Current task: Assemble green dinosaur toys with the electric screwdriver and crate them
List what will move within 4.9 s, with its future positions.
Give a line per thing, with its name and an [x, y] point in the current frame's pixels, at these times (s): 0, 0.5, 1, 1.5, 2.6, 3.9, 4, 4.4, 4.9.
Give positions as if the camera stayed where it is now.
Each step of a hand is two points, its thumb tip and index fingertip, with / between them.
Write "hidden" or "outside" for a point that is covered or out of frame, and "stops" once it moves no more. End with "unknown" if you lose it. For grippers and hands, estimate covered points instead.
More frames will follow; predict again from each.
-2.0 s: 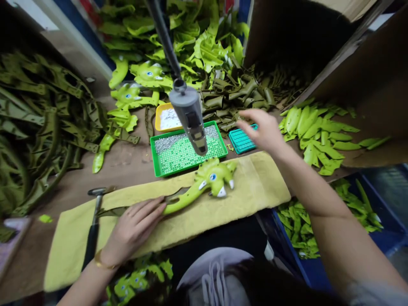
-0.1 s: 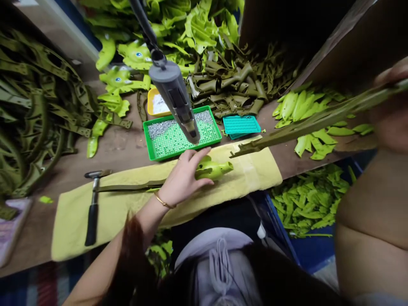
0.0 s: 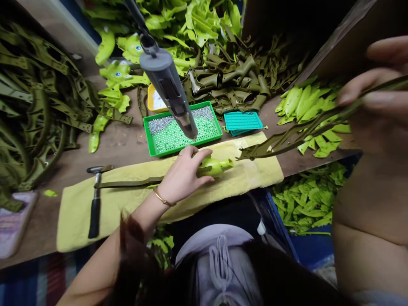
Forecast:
green dinosaur-head toy body: [207, 168] [210, 168] [209, 167] [211, 165] [199, 165] [192, 171] [193, 170] [194, 172] [214, 171]
long olive lattice limb: [338, 115] [306, 114] [301, 128] [276, 112] [250, 103] [242, 109] [248, 112] [248, 111] [278, 121]
short olive grip cover: hidden hidden hidden hidden hidden [277, 94] [255, 132] [229, 146] [240, 160]
left hand: [213, 177]/[211, 152] [219, 178]/[211, 161] [220, 177]/[211, 158] [218, 171]/[216, 159] [217, 159]/[215, 153] [215, 161]/[213, 149] [218, 161]/[217, 149] [220, 163]/[218, 150] [233, 184]/[224, 157]
right hand: [373, 87]/[378, 52] [239, 155]/[235, 148] [229, 169]/[227, 156] unknown

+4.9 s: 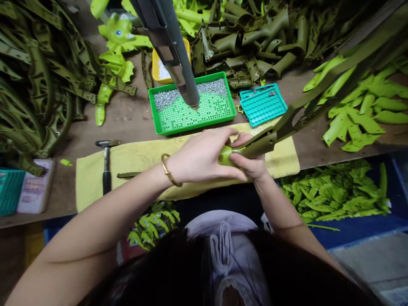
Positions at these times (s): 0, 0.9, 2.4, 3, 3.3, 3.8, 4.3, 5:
green dinosaur-head toy body: [223, 156] [199, 156] [204, 156] [201, 154] [198, 152] [196, 148] [206, 165] [194, 174]
long olive lattice limb: [319, 98] [275, 83] [274, 98] [279, 95] [280, 93] [288, 96] [279, 112] [274, 119]
short olive grip cover: [256, 146] [237, 131] [243, 135] hidden hidden hidden [239, 143] [221, 161]
lime green curved shell piece: hidden hidden [264, 127] [265, 124] [266, 121] [271, 121] [264, 131] hidden
lime green curved shell piece: hidden hidden hidden hidden hidden hidden [318, 108] [244, 149]
left hand: [244, 172]/[237, 141] [242, 142]/[236, 132] [249, 139]/[252, 113] [250, 140]/[255, 112] [250, 140]/[254, 112] [247, 146]/[254, 119] [251, 149]/[248, 144] [245, 152]/[237, 155]
right hand: [229, 156]/[232, 148] [375, 67]/[362, 71] [280, 112]/[267, 112] [273, 117]/[272, 109] [274, 115]/[272, 110] [251, 132]/[250, 130] [320, 108]/[321, 97] [248, 156]/[238, 144]

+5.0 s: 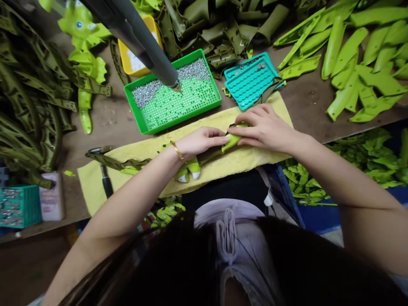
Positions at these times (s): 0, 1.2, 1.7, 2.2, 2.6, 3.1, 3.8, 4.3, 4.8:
green dinosaur-head toy body: [183, 172] [188, 164] [194, 165] [209, 169] [203, 159] [185, 168] [142, 160] stops
long olive lattice limb: [263, 98] [263, 89] [271, 94] [285, 97] [277, 78] [266, 94] [217, 132] [212, 129] [219, 124]
short olive grip cover: [210, 154] [213, 150] [217, 153] [222, 157] [223, 144] [211, 150] [196, 148] stops
lime green curved shell piece: [235, 138] [242, 123] [246, 128] [246, 143] [254, 114] [242, 126] [217, 144] [212, 140] [213, 141]
gray electric screwdriver: [134, 34] [134, 34] [134, 34] [134, 34] [134, 34] [134, 34] [141, 1] [215, 28] [251, 93]
left hand: [234, 141]/[228, 144] [233, 148]/[228, 135] [235, 155]/[230, 142] [286, 132]/[261, 123] [245, 131]/[231, 136] [238, 138]/[227, 142] [205, 157]/[207, 145] [201, 153]/[203, 142] [202, 153]/[203, 141]
right hand: [239, 144]/[227, 132] [246, 125]/[238, 128] [239, 138]/[232, 134] [274, 122]/[264, 136] [245, 127]/[243, 142] [229, 142]/[229, 153] [109, 58]/[119, 29] [163, 56]/[166, 53] [214, 90]/[215, 64]

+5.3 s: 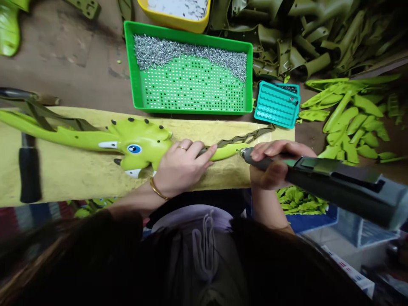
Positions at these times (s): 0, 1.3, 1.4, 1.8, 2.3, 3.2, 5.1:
green dinosaur-head toy body: [131, 146] [141, 143] [142, 143] [141, 144] [145, 139] [149, 142] [156, 141]
long olive lattice limb: [242, 138] [235, 139] [236, 139] [234, 138] [233, 135] hidden hidden
short olive grip cover: [203, 153] [208, 151] [208, 151] [208, 152] [212, 147] [213, 149] [197, 156]
gray electric screwdriver: [328, 183] hidden [267, 205] hidden [319, 28] hidden hidden
left hand: [210, 161]/[213, 148] [207, 157]/[204, 150] [208, 157]/[204, 150] [208, 157]/[204, 149] [212, 154]/[208, 146] [209, 151]/[207, 147] [160, 159]/[148, 155]
right hand: [270, 168]/[289, 153] [252, 187]/[276, 151] [231, 182]/[252, 151] [249, 156]/[269, 121] [258, 66]/[276, 42] [240, 131]/[264, 75] [199, 183]/[218, 105]

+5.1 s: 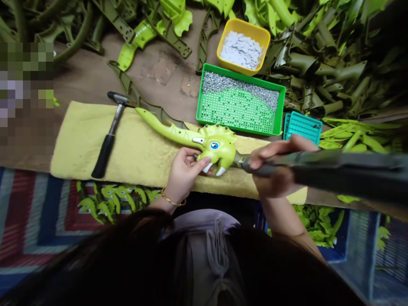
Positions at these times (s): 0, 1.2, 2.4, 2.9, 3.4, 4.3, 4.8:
green dinosaur-head toy body: [210, 144] [215, 143] [222, 147] [221, 147] [221, 146] [223, 148] [219, 149]
short olive grip cover: [240, 160] [249, 158] [252, 161] hidden hidden [252, 162] hidden
lime green curved shell piece: hidden hidden [289, 158] hidden hidden [289, 160] [282, 167]
gray electric screwdriver: [335, 173] [360, 118] [323, 86] [314, 114] [296, 166] [304, 88] [295, 132]
left hand: [215, 157]/[198, 153] [218, 159]/[203, 154] [225, 166]/[210, 157] [226, 176]/[211, 157] [224, 173]/[211, 157] [224, 170]/[218, 160] [224, 172]/[217, 160]
right hand: [286, 168]/[301, 129] [313, 117]/[331, 86] [279, 93]/[306, 59] unknown

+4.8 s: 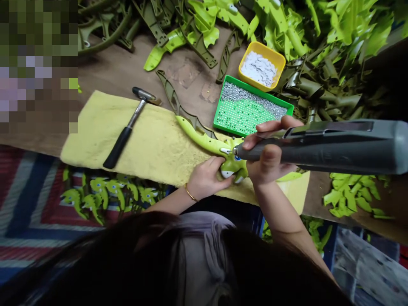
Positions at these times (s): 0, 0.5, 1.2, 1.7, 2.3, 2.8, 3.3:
long olive lattice limb: hidden hidden [295, 166] [291, 178] [287, 175] [295, 170] [294, 169]
gray electric screwdriver: [325, 147] [318, 121] [314, 106] [302, 102] [260, 109] [324, 93] [311, 99]

